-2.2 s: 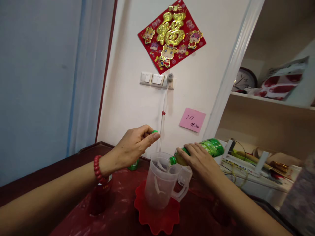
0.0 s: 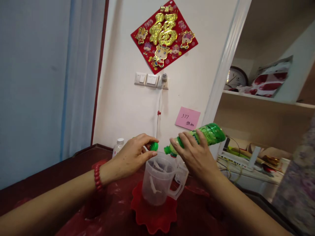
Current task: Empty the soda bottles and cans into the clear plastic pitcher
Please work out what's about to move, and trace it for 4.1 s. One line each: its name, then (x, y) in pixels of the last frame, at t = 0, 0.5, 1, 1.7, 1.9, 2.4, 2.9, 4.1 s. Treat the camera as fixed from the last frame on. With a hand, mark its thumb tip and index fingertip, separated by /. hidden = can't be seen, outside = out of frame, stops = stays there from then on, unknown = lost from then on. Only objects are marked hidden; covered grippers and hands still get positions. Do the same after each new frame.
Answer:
green tea bottle: (198, 140) (187, 156) (190, 163) (192, 175) (193, 179) (197, 177) (195, 196) (187, 192)
green bottle cap: (154, 146) (155, 147) (164, 155) (174, 164) (182, 166) (183, 159) (183, 152) (175, 167)
left hand: (158, 152)/(160, 145) (157, 153)/(155, 144) (166, 160)/(164, 151) (168, 162)/(173, 165) (173, 164)/(178, 168) (178, 165)/(181, 153) (168, 179)/(172, 168) (184, 196)/(190, 161)
right hand: (180, 150)/(170, 142) (184, 162)/(175, 143) (186, 168)/(174, 147) (189, 183)/(176, 155) (190, 191)/(176, 157) (190, 186)/(180, 153) (184, 193)/(177, 156) (182, 207)/(175, 166)

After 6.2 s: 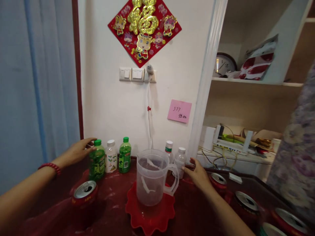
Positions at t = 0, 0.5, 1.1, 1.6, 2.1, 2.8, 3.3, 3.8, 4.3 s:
green tea bottle: (97, 162) (92, 167) (92, 167) (92, 167) (92, 167) (92, 167) (92, 167) (92, 167) hidden
clear bottle with pale label: (180, 163) (180, 162) (209, 168) hidden hidden (156, 160) (132, 156) (130, 151) hidden
wide white bottle cap: (182, 150) (182, 150) (216, 140) hidden (191, 205) (100, 144) (89, 149) (91, 148) (94, 151)
left hand: (101, 144)/(100, 142) (102, 145)/(100, 141) (118, 131)/(119, 123) (188, 229)/(243, 223) (190, 204)/(179, 189) (88, 144)/(101, 134) (79, 149)/(91, 141) (81, 148)/(92, 141) (85, 151)/(94, 143)
right hand: (183, 166)/(189, 158) (177, 159)/(180, 158) (196, 165)/(201, 154) outside/(179, 202) outside/(183, 221) (189, 160)/(176, 144) (187, 154)/(174, 142) (184, 147)/(174, 138) (170, 157)/(157, 147)

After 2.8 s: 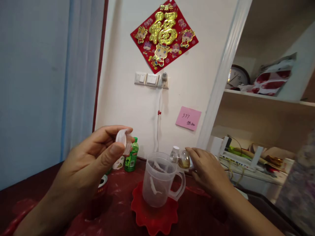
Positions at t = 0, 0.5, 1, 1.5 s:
clear bottle with pale label: (188, 160) (190, 156) (193, 151) (185, 146)
wide white bottle cap: (123, 141) (111, 143) (112, 143) (115, 146)
left hand: (125, 140)/(129, 132) (111, 143)/(115, 137) (111, 142)/(116, 137) (114, 145)/(117, 139)
right hand: (197, 166)/(185, 150) (195, 160)/(183, 148) (194, 153)/(184, 143) (180, 161)/(168, 150)

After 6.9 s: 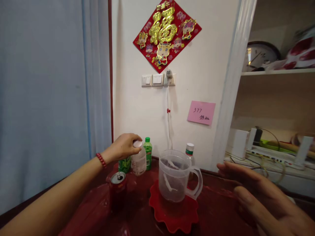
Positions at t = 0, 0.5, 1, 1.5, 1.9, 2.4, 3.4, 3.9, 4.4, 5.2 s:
clear bottle with red and green label: (188, 162) (188, 162) (188, 162) (192, 162) (223, 174) (234, 184) (212, 165) (208, 153) (198, 147) (201, 145)
small white bottle cap: (190, 146) (190, 146) (190, 146) (193, 146) (215, 146) (211, 151) (159, 127) (129, 136) (126, 135) (143, 139)
left hand: (140, 147)/(142, 142) (139, 152)/(142, 145) (183, 142)/(183, 133) (193, 154)/(198, 147) (218, 154)/(223, 148) (220, 161)/(211, 153) (166, 128)/(166, 130) (125, 131)/(134, 131) (122, 130)/(132, 130) (145, 138)/(148, 134)

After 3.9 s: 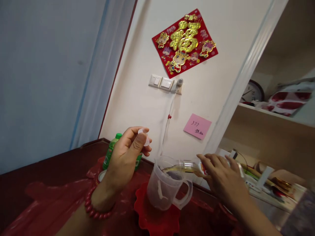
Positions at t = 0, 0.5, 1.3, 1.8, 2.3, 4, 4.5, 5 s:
clear bottle with red and green label: (207, 168) (201, 161) (206, 160) (213, 182) (216, 186) (230, 195) (180, 144) (158, 160)
small white bottle cap: (144, 137) (139, 134) (154, 142) (179, 163) (190, 174) (235, 184) (174, 129) (162, 144)
left hand: (145, 131)/(148, 132) (141, 129)/(145, 130) (159, 143)/(158, 138) (178, 172)/(175, 155) (181, 184)/(182, 165) (196, 184)/(206, 167) (169, 135)/(172, 127) (158, 146)/(160, 142)
right hand: (210, 168)/(198, 156) (209, 164)/(190, 151) (212, 166)/(201, 151) (203, 187)/(210, 170) (218, 197)/(210, 172) (199, 197)/(207, 169) (233, 190)/(245, 171) unknown

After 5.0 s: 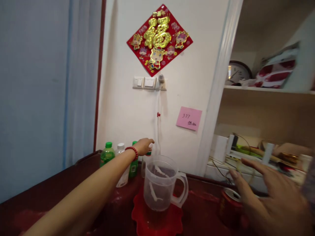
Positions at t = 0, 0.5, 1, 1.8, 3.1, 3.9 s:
clear bottle with red and green label: (147, 163) (152, 157) (152, 157) (152, 157) hidden hidden
red can with yellow characters: (230, 207) (230, 207) (225, 198) (223, 194) (161, 155) (161, 156)
left hand: (151, 148)/(153, 143) (149, 148)/(154, 141) (166, 139)/(165, 131) (207, 205)/(197, 158) (153, 152)/(165, 154) (156, 156)/(167, 157)

